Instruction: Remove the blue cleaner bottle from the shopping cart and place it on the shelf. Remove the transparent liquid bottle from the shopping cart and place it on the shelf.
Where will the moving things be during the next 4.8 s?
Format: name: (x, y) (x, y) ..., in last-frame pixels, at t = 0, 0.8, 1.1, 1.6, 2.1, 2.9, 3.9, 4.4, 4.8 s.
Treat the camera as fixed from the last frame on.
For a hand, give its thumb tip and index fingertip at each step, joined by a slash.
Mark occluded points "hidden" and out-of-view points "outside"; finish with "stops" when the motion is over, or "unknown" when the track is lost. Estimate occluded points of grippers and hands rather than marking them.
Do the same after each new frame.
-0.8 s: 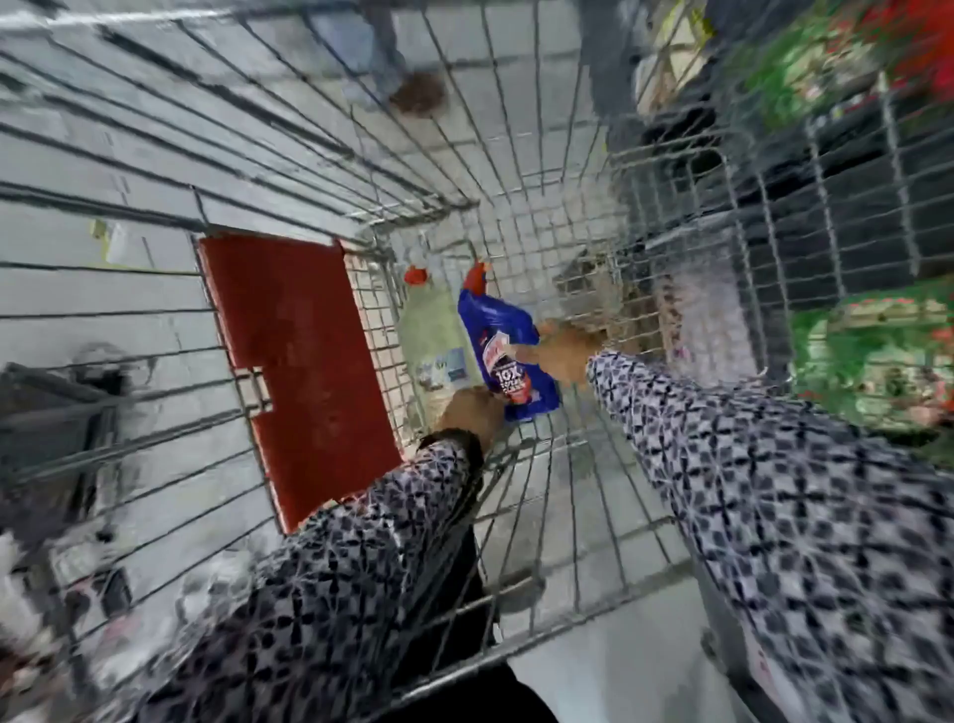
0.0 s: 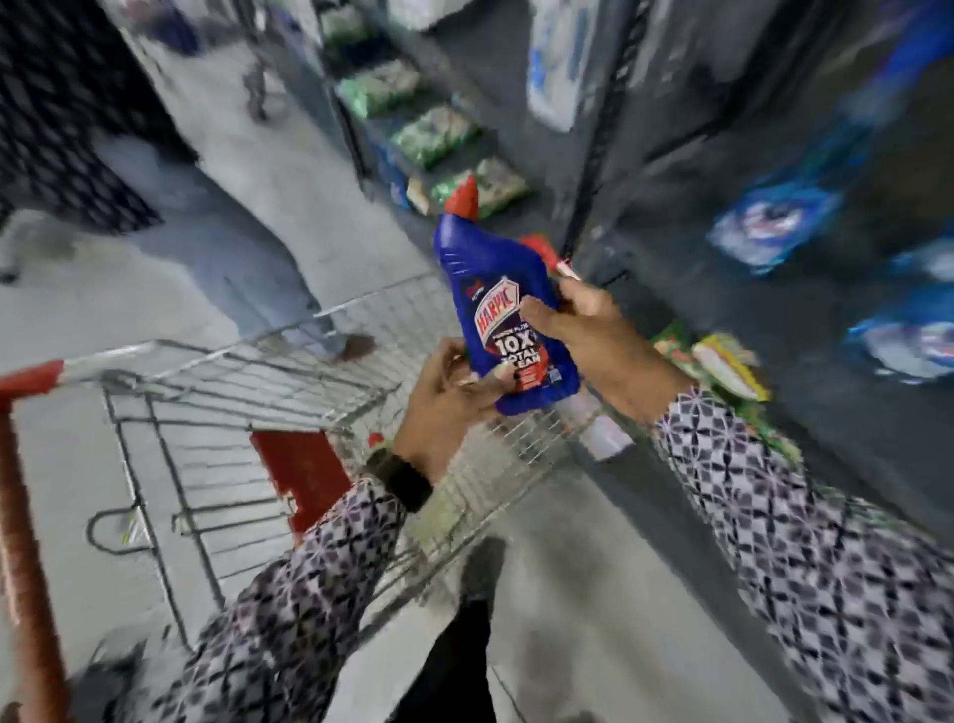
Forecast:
transparent liquid bleach bottle: (425, 507) (425, 507) (425, 507) (425, 507) (425, 507) (425, 507) (440, 476) (608, 279) hidden

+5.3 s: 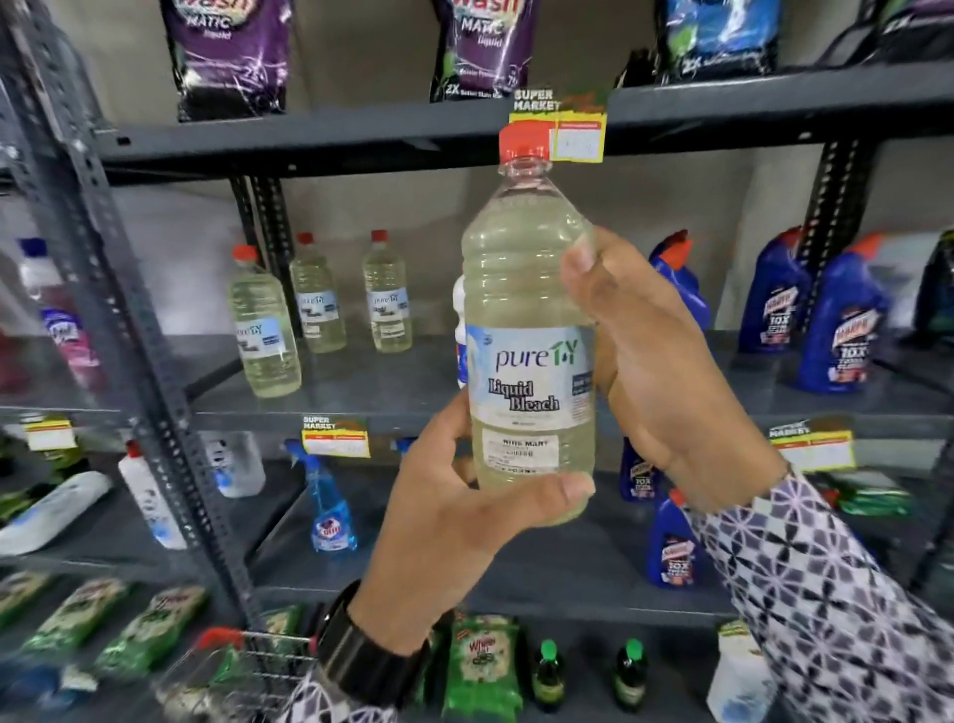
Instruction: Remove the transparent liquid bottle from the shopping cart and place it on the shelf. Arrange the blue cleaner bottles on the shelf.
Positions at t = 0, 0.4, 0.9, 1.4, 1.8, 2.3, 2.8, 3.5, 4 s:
blue Harpic cleaner bottle: (678, 298) (678, 298) (678, 298) (678, 298) (678, 298) (678, 298) (678, 298) (678, 298) (661, 326)
transparent liquid bleach bottle: (529, 340) (417, 338) (348, 326) (353, 329) (345, 327) (354, 326) (357, 326) (349, 327) (349, 327)
left hand: (567, 495)/(531, 410) (459, 444)/(437, 389) (366, 392)/(362, 359) (313, 388)/(326, 366) (334, 382)/(331, 353) (346, 382)/(339, 346) (346, 379)/(336, 339) (481, 365)/(488, 352) (660, 363)/(640, 346)
right hand: (568, 258)/(540, 245) (436, 272)/(424, 255) (357, 302)/(366, 282) (357, 394)/(378, 354) (355, 391)/(370, 347) (359, 387)/(377, 347) (367, 386)/(382, 347) (521, 388)/(517, 351) (680, 379)/(686, 347)

